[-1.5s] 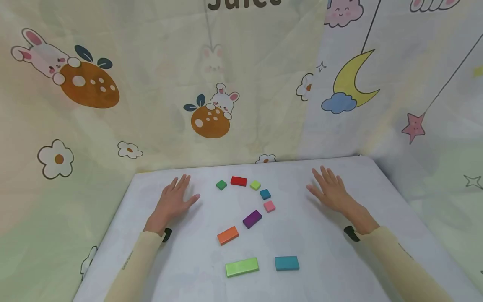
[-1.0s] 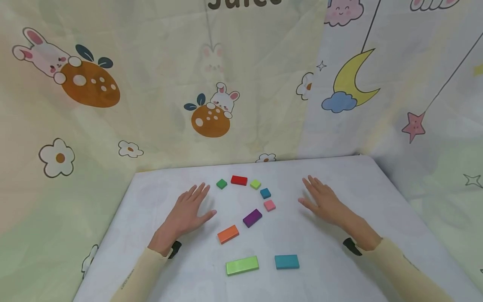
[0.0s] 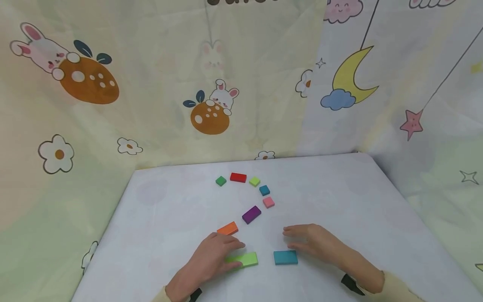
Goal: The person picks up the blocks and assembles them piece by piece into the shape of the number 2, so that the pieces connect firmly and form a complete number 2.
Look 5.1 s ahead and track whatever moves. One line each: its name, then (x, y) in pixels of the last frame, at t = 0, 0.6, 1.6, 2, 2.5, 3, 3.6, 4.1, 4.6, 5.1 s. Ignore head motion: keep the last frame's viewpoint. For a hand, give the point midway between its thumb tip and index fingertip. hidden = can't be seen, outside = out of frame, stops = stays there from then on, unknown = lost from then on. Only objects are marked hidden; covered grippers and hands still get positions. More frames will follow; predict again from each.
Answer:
long light green block: (241, 260) (242, 259) (241, 258) (239, 254) (239, 249) stops
teal rectangular block: (285, 258) (285, 257) (284, 255) (282, 249) (278, 246) (274, 245) (266, 247) stops
right hand: (288, 243) (286, 259) (285, 259) (282, 253) (279, 248) (274, 249) (267, 251) stops

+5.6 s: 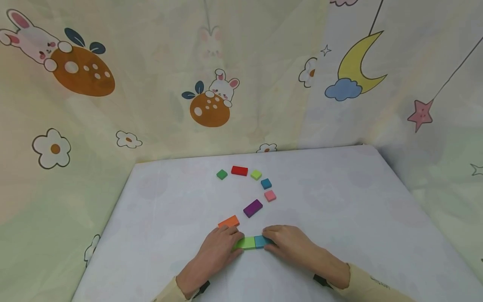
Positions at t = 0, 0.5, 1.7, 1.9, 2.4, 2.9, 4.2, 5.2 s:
left hand: (244, 248) (244, 248) (233, 227) (231, 225) (232, 225) (232, 225) (234, 229) (235, 229)
right hand: (265, 245) (265, 245) (251, 250) stops

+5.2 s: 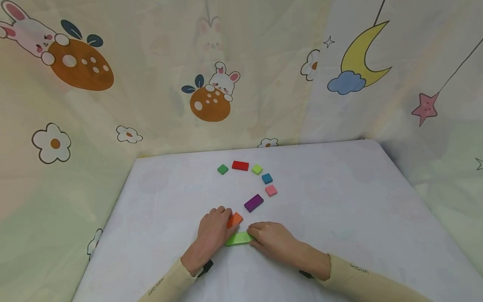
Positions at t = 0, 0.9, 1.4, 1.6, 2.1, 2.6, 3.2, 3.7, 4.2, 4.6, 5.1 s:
purple rectangular block: (254, 203) (254, 203) (254, 203) (254, 203) (253, 202) (253, 202) (253, 203) (251, 204) (247, 206) stops
right hand: (251, 242) (249, 237) (252, 224) (253, 219) (256, 205) (255, 206) (255, 205) (252, 206) (249, 208) stops

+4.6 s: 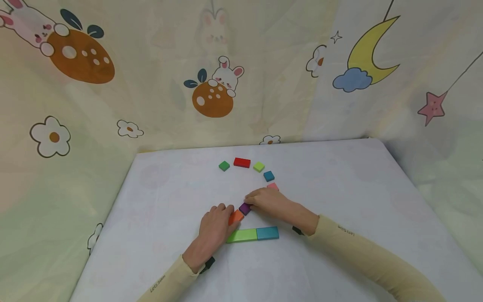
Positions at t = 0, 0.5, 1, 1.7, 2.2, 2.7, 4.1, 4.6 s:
right hand: (248, 207) (248, 208) (248, 208) (248, 208) (248, 208) (251, 205) (276, 189) (277, 189)

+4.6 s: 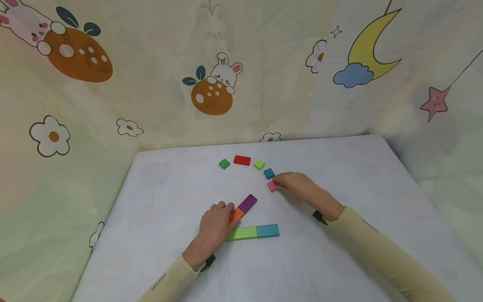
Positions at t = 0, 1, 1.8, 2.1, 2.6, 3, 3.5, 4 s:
small pink square block: (272, 186) (262, 189) (257, 190) stops
right hand: (277, 187) (266, 193) (261, 195) stops

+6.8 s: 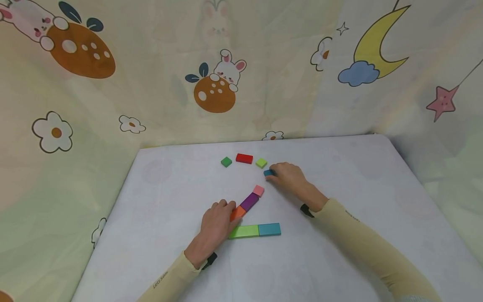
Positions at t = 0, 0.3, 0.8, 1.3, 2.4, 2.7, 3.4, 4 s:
small blue square block: (269, 173) (267, 175) (264, 179) (262, 180) stops
right hand: (270, 176) (269, 178) (266, 182) (264, 184) (264, 185) (264, 184) (264, 184) (262, 188)

